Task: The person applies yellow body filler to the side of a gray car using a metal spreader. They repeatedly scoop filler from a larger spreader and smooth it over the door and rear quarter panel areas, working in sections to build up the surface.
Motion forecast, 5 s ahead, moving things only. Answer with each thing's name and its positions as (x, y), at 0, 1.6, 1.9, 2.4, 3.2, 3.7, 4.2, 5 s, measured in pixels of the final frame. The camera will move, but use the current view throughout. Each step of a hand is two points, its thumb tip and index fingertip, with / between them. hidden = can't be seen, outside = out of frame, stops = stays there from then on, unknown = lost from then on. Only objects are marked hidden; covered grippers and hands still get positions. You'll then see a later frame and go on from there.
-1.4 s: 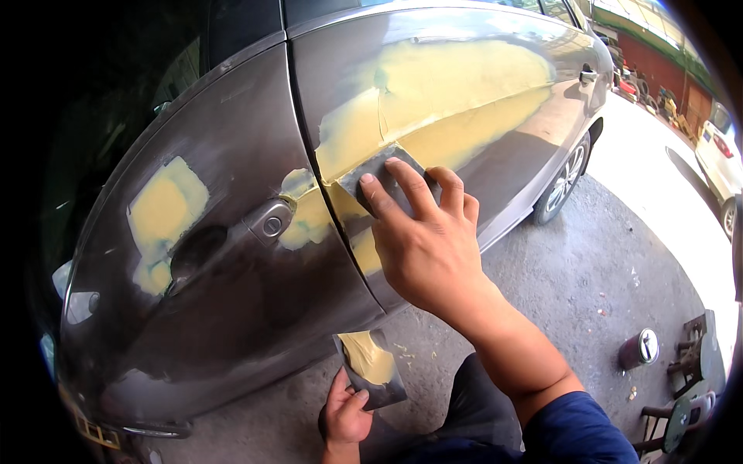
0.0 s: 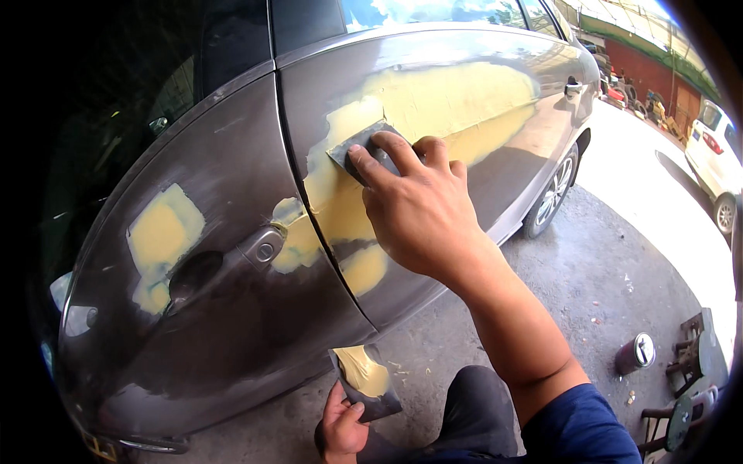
small metal spreader: (369, 154) (365, 187) (412, 139) (392, 164) (414, 117) (452, 234) (411, 314) (410, 78)
larger metal spreader loaded with yellow filler: (366, 380) (364, 378) (366, 380) (362, 380) (355, 373) (352, 328) (364, 298) (379, 357)
left hand: (361, 408)/(350, 369) (360, 406)/(350, 366) (361, 409)/(350, 369) (359, 409)/(347, 367) (352, 403)/(338, 360) (354, 367)/(331, 314) (368, 354)/(348, 299) (376, 392)/(360, 346)
right hand: (382, 194)/(366, 152) (373, 229)/(358, 188) (416, 178)/(408, 134) (401, 201)/(389, 162) (425, 146)/(413, 112) (457, 280)/(450, 242) (434, 344)/(413, 326) (435, 99)/(416, 79)

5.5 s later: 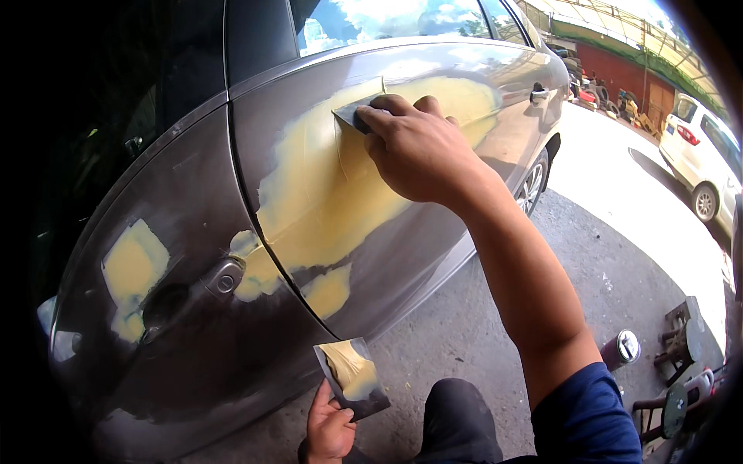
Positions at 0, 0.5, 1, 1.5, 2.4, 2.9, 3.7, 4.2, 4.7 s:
small metal spreader: (362, 115) (387, 193) (343, 99) (384, 235) (389, 372) (415, 316) (406, 330) (435, 98) (391, 100)
larger metal spreader loaded with yellow filler: (352, 378) (353, 377) (352, 380) (327, 369) (314, 331) (368, 355) (355, 327) (355, 368) (353, 377)
left hand: (350, 414)/(336, 368) (352, 412)/(337, 365) (351, 416)/(336, 370) (330, 412)/(308, 359) (340, 383)/(305, 331) (353, 379)/(356, 351) (354, 366)/(341, 335) (350, 394)/(337, 358) (348, 401)/(336, 364)
right hand: (387, 140)/(370, 117) (389, 227)/(380, 191) (367, 119)/(359, 103) (390, 277)/(380, 236) (399, 372)/(389, 351) (438, 325)/(429, 289) (423, 360)/(409, 340) (438, 112)/(428, 91) (407, 119)/(401, 97)

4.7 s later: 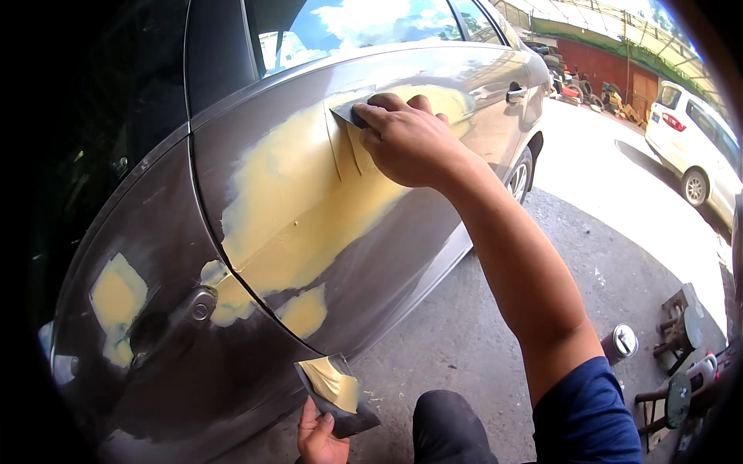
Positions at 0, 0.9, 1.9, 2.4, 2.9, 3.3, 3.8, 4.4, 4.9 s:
small metal spreader: (354, 114) (376, 299) (341, 142) (368, 227) (349, 168) (290, 137) (312, 242) (320, 124) (340, 258)
larger metal spreader loaded with yellow filler: (337, 394) (321, 360) (310, 372) (304, 362) (287, 368) (295, 378) (290, 380) stops
left hand: (332, 418)/(320, 382) (321, 391)/(301, 348) (312, 403)/(290, 363) (305, 393)/(285, 352) (291, 401)/(266, 358) (299, 412)/(275, 368) (293, 410)/(270, 370) unknown
right hand: (370, 133)/(365, 109) (397, 347)/(376, 301) (355, 171)/(346, 133) (377, 269)/(364, 224) (360, 206)/(348, 156) (301, 161)/(299, 125) (323, 281)/(306, 240) (331, 147)/(327, 118) (351, 297)/(338, 254)

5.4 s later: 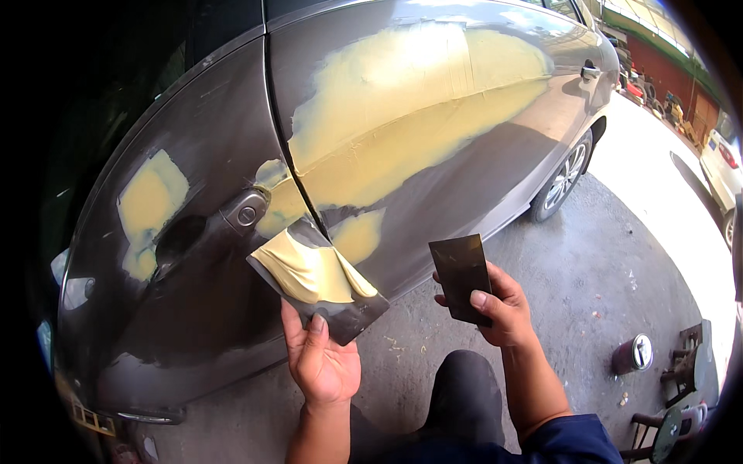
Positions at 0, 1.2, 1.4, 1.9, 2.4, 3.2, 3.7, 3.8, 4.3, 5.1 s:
small metal spreader: (462, 278) (468, 229) (545, 120) (557, 143) (487, 50) (480, 121) (490, 71) (482, 53) (465, 106) (500, 133)
larger metal spreader loaded with yellow filler: (317, 281) (421, 290) (379, 178) (429, 93) (438, 308) (417, 311) (427, 302) (432, 300) (413, 312) (410, 207)
left hand: (319, 320)/(292, 274) (368, 309)/(385, 253) (341, 216)/(347, 166) (428, 143)/(393, 90) (428, 356)/(409, 294) (412, 353)/(392, 295) (423, 346)/(400, 286) (426, 345)/(404, 284) (410, 353)/(385, 298) (417, 242)/(375, 197)
right hand: (474, 296)/(455, 268) (528, 264)/(481, 222) (565, 177)/(547, 119) (594, 192)/(574, 142) (496, 75)/(489, 48) (482, 158)/(477, 112) (500, 106)/(490, 65) (490, 82)/(483, 48) (472, 140)/(462, 94) (510, 179)/(496, 125)

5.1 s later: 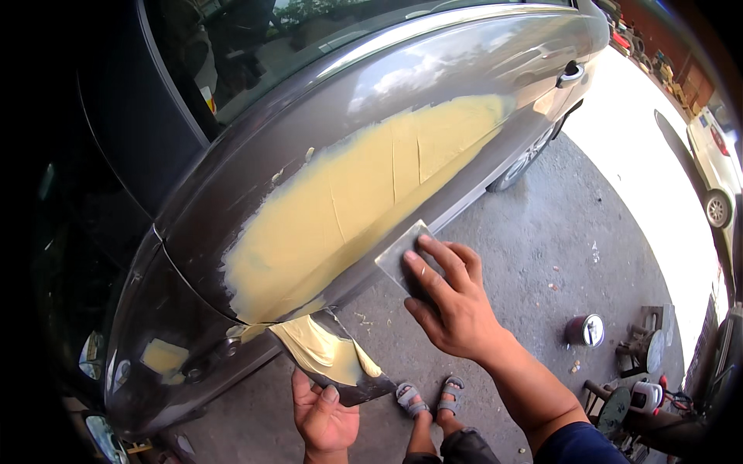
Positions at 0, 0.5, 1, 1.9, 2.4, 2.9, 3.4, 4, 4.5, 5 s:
small metal spreader: (411, 259) (340, 199) (364, 306) (458, 394) (465, 348) (468, 292) (463, 144) (435, 145) (436, 196) (455, 143)
larger metal spreader loaded with yellow filler: (330, 355) (322, 376) (316, 370) (426, 383) (428, 379) (424, 294) (385, 348) (387, 364) stops
left hand: (334, 395)/(307, 342) (327, 410)/(303, 363) (320, 402)/(298, 356) (399, 422)/(411, 388) (385, 388)/(393, 350) (419, 345)/(401, 293) (385, 383)/(365, 337) (384, 396)/(368, 355) stops
right hand: (414, 305)/(403, 263) (357, 249)/(332, 198) (372, 351)/(362, 311) (472, 391)/(468, 348) (517, 378)/(479, 372) (486, 343)/(484, 308) (467, 190)/(468, 139) (437, 186)/(431, 141) (438, 229)/(433, 197) (455, 181)/(452, 140)

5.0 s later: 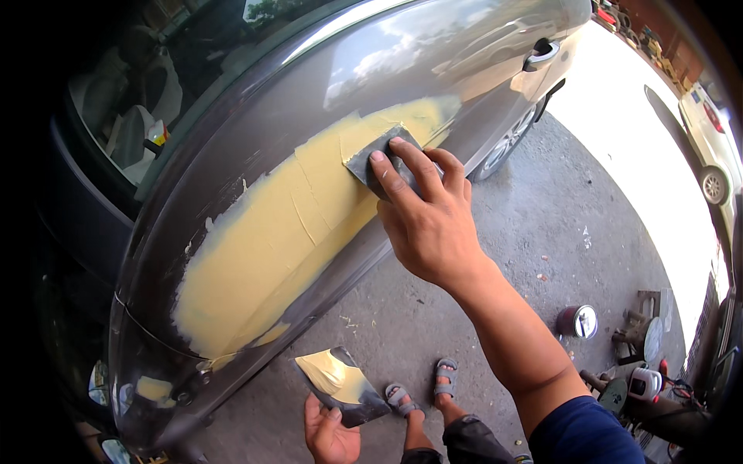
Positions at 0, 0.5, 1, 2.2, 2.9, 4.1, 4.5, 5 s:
small metal spreader: (385, 162) (413, 252) (406, 295) (432, 121) (437, 111) (445, 112) (440, 160) (442, 157)
larger metal spreader loaded with yellow filler: (341, 385) (329, 344) (316, 320) (348, 363) (351, 357) (356, 350) (359, 356) (358, 363)
left hand: (339, 414)/(321, 375) (334, 386)/(309, 338) (330, 378)/(293, 336) (354, 403)/(330, 353) (359, 397)/(337, 347) (360, 393)/(341, 341) (363, 396)/(343, 345) (363, 402)/(342, 352)
right hand: (391, 206)/(378, 161) (418, 295)/(406, 256) (432, 330)/(410, 299) (432, 171)/(426, 123) (436, 158)/(437, 109) (449, 158)/(446, 111) (439, 196)/(436, 154) (440, 192)/(438, 152)

